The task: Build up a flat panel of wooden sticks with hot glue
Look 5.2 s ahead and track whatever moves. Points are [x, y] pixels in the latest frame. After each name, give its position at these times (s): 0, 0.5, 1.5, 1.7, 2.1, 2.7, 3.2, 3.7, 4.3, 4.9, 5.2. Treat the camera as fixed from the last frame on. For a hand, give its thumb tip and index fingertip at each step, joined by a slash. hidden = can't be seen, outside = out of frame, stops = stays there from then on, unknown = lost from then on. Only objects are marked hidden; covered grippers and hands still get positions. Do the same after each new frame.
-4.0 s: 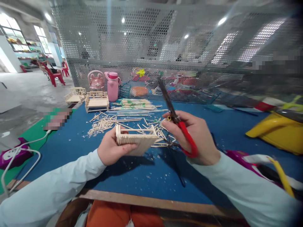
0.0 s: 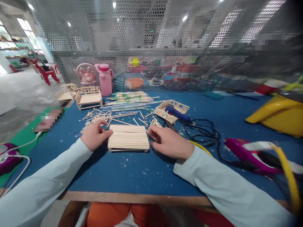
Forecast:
wooden stick panel with legs: [128, 138] [129, 144] stops
thin wooden stick: hidden hidden [120, 115] [126, 120] [127, 129] stops
left hand: [113, 130]/[108, 125] [136, 148]/[133, 128] [128, 148]/[128, 130] [106, 116]/[108, 115] [112, 124]/[112, 127] [112, 127]/[111, 131] [111, 127]/[110, 131] [113, 127]/[110, 130] [114, 127]/[110, 129] [111, 131]/[110, 133] [111, 130]/[111, 133]
right hand: [153, 142]/[150, 137] [154, 137]/[153, 138] [134, 116]/[135, 120] [145, 123]/[145, 128] [146, 129]/[144, 133] [144, 129]/[143, 133] [145, 130]/[144, 133] stops

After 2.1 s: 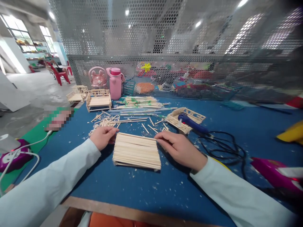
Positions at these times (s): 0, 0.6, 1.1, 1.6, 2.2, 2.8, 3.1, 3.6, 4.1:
thin wooden stick: [136, 136] [136, 136] [136, 136] [136, 136] [137, 136] [136, 137] [136, 137] [138, 131] [149, 137]
left hand: [121, 129]/[120, 132] [121, 132]/[119, 136] [120, 132]/[118, 137] [121, 133]/[118, 136] [123, 133]/[118, 134] [119, 136]/[118, 139] [120, 135]/[119, 138] [119, 132]/[122, 123] [146, 140]/[148, 142]
right hand: [158, 139]/[154, 142] [156, 138]/[154, 142] [156, 139]/[155, 142] [157, 139]/[154, 143] [157, 139]/[156, 143] [158, 140]/[155, 143] [158, 139]/[155, 142] [161, 134]/[158, 136] [153, 143]/[147, 141]

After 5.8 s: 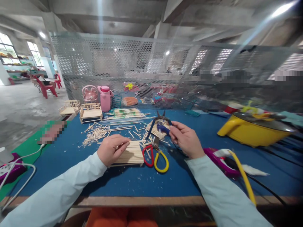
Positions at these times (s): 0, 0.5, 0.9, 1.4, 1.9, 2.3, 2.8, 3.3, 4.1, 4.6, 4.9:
red and yellow handled scissors: [154, 151] [154, 151] [154, 151] [154, 151] [154, 151] [154, 151] [154, 151] [162, 163] [159, 156] [162, 150] [162, 150]
dark blue handled pliers: [161, 124] [148, 113] [172, 115] [138, 133] [137, 136] [137, 132] [145, 139] [158, 147] [162, 152] [163, 151] [164, 150]
thin wooden stick: [122, 144] [138, 133] [127, 120] [129, 123] [131, 125] [130, 127] [121, 129] [115, 134] [121, 138] [135, 137] [134, 141]
left hand: [127, 143]/[131, 143] [135, 136]/[139, 139] [125, 127]/[128, 128] [126, 129]/[128, 134] [130, 133]/[129, 139] [130, 130]/[127, 139] [115, 129]/[111, 134] [116, 135]/[116, 137] [116, 141]/[122, 137] [130, 142]/[137, 136] [130, 140]/[133, 137]
right hand: [168, 126]/[166, 125] [146, 128]/[146, 120] [155, 136]/[151, 119] [148, 144]/[136, 130] [142, 145]/[137, 140] [143, 139]/[139, 131] [150, 146]/[147, 144] [157, 152]/[157, 147] [158, 165]/[160, 148] [156, 153]/[150, 144] [140, 140]/[137, 142]

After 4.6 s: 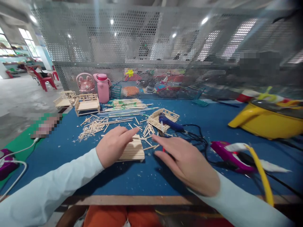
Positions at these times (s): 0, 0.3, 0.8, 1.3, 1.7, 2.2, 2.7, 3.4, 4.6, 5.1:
dark blue handled pliers: [167, 145] [168, 144] [169, 142] [172, 144] [169, 143] [172, 127] [149, 134] [148, 136] [168, 143] hidden
thin wooden stick: [134, 131] [134, 135] [130, 130] [131, 130] [129, 133] [125, 127] [127, 129] [128, 132] [124, 136] [130, 134]
left hand: [128, 137]/[137, 130] [129, 135]/[133, 131] [116, 133]/[124, 131] [119, 134]/[125, 132] [118, 135]/[126, 134] [121, 131]/[125, 136] [122, 134]/[127, 137] [124, 137]/[128, 140] [117, 136]/[123, 137] [124, 136]/[130, 133]
right hand: [159, 150]/[151, 138] [140, 135]/[137, 136] [168, 132]/[173, 138] [173, 156]/[174, 139] [170, 150]/[176, 148] [171, 125]/[160, 120] [156, 147]/[139, 123] [153, 147]/[141, 127] [170, 150]/[173, 143] [153, 140]/[146, 134]

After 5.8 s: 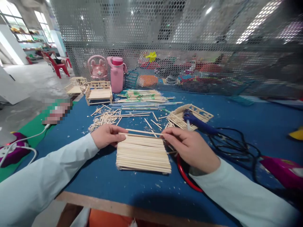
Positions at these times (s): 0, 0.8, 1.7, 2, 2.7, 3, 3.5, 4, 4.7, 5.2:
thin wooden stick: [143, 132] [138, 136] [142, 138] [142, 138] [141, 137] [143, 138] [145, 138] [139, 137] [122, 120] [129, 126]
blue hot glue gun: [199, 123] [199, 123] [199, 123] [199, 123] [199, 123] [199, 123] [199, 123] [193, 120] [207, 109] [207, 128]
left hand: [129, 138]/[129, 134] [124, 135]/[123, 137] [124, 136]/[121, 137] [124, 135]/[121, 137] [124, 135]/[121, 134] [127, 137]/[131, 137] [129, 133]/[132, 139] [127, 134]/[131, 140] [124, 131]/[120, 129] [132, 146]/[128, 138]
right hand: [164, 133]/[162, 138] [157, 136]/[153, 139] [166, 141]/[160, 144] [163, 139]/[161, 144] [163, 139]/[162, 144] [163, 140]/[161, 144] [164, 139]/[162, 143] [201, 131]/[193, 122] [205, 114]/[204, 114] [212, 135]/[210, 144]

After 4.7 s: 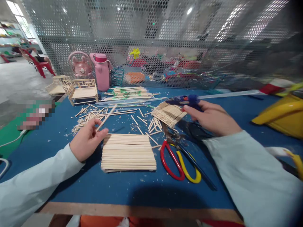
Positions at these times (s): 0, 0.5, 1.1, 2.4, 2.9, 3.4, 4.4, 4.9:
thin wooden stick: [106, 118] [112, 123] [111, 126] [112, 124] [112, 123] [111, 118] [99, 104] [100, 104]
blue hot glue gun: [186, 102] [181, 119] [185, 122] [176, 124] [176, 123] [169, 118] [125, 119] [126, 119]
left hand: [108, 129]/[104, 127] [116, 143]/[113, 135] [115, 137]/[113, 137] [112, 134]/[111, 134] [111, 132]/[111, 133] [105, 128]/[108, 128] [97, 117]/[101, 116] [98, 118]/[101, 116]
right hand: [183, 107]/[183, 107] [184, 126]/[185, 134] [186, 129]/[186, 136] [179, 129]/[180, 137] [177, 129]/[178, 136] [170, 124]/[179, 137] [127, 124]/[129, 128] [129, 124]/[134, 130]

